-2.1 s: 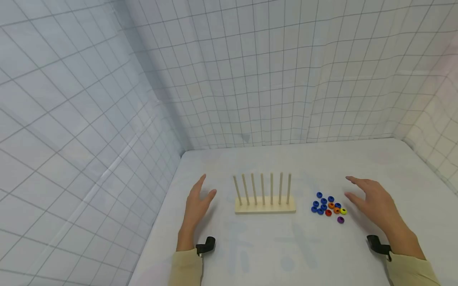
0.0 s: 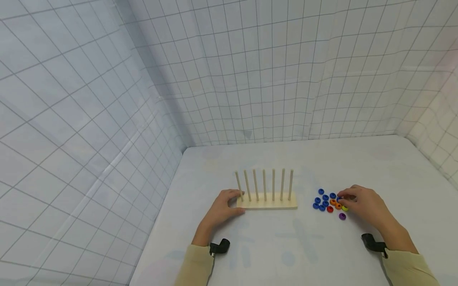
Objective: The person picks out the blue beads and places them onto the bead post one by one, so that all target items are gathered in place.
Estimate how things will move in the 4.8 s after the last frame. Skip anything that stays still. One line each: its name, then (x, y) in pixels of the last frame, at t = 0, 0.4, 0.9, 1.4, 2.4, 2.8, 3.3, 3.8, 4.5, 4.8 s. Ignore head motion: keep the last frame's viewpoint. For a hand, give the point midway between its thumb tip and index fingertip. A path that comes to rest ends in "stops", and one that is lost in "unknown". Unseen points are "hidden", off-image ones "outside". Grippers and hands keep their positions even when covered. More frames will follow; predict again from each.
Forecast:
blue bead: (340, 199) (340, 199) (341, 198) (342, 196) (339, 186) (334, 181) (326, 175) (318, 170) (303, 166) (296, 166)
right hand: (330, 201) (331, 201) (331, 200) (331, 196) (328, 187) (323, 182) (315, 177) (307, 173) (292, 169) (286, 168)

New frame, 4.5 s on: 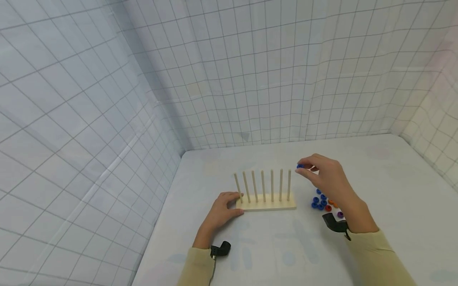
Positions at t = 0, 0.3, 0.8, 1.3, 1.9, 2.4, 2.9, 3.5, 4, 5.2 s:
blue bead: (300, 166) (293, 166) (285, 166) (282, 168) (281, 170) (281, 172) (281, 174) (281, 175) (281, 178) (281, 185)
right hand: (290, 169) (283, 168) (275, 168) (272, 169) (271, 172) (270, 174) (270, 174) (271, 176) (271, 180) (270, 187)

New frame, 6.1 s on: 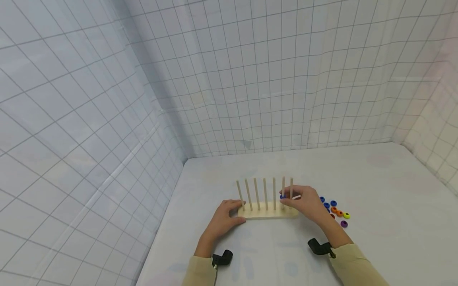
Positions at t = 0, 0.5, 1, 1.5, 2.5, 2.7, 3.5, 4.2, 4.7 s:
blue bead: (283, 197) (283, 200) (283, 203) (282, 205) stops
right hand: (273, 198) (273, 202) (274, 204) (273, 207) (277, 205) (280, 203) (297, 196) (307, 195) (309, 198)

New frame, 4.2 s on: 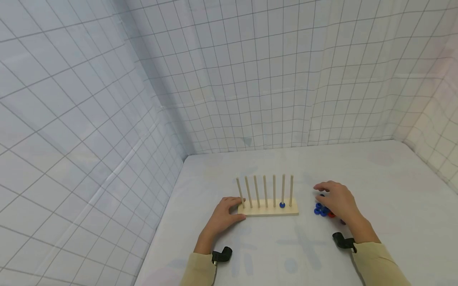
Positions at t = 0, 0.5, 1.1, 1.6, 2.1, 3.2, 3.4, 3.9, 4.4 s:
blue bead: (322, 196) (322, 196) (322, 197) (321, 195) (319, 192) (316, 189) (316, 188) (313, 184) (312, 177)
right hand: (307, 193) (309, 195) (309, 197) (308, 195) (308, 193) (305, 190) (304, 189) (302, 185) (300, 179)

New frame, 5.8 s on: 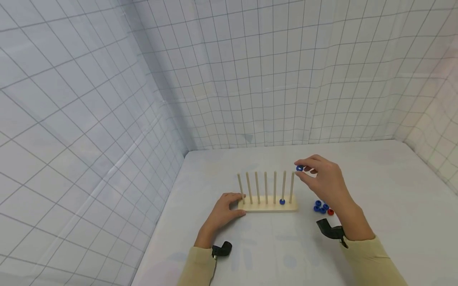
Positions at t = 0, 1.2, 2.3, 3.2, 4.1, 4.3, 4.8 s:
blue bead: (300, 168) (285, 170) (284, 174) (284, 178) (283, 181) stops
right hand: (289, 169) (274, 171) (273, 176) (274, 179) (273, 183) stops

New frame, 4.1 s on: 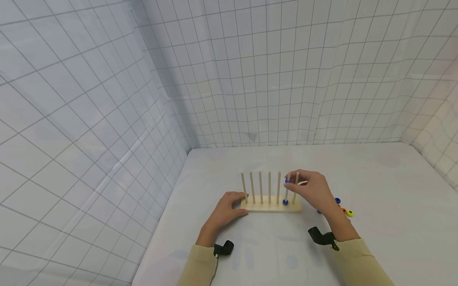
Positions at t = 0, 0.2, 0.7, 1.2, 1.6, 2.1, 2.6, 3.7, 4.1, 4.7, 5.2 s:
blue bead: (288, 181) (288, 182) (288, 184) (288, 186) (287, 188) (287, 190) (287, 192) (286, 198) stops
right hand: (278, 183) (278, 184) (277, 186) (277, 188) (277, 190) (277, 192) (277, 194) (276, 199) (276, 200) (280, 197) (291, 194)

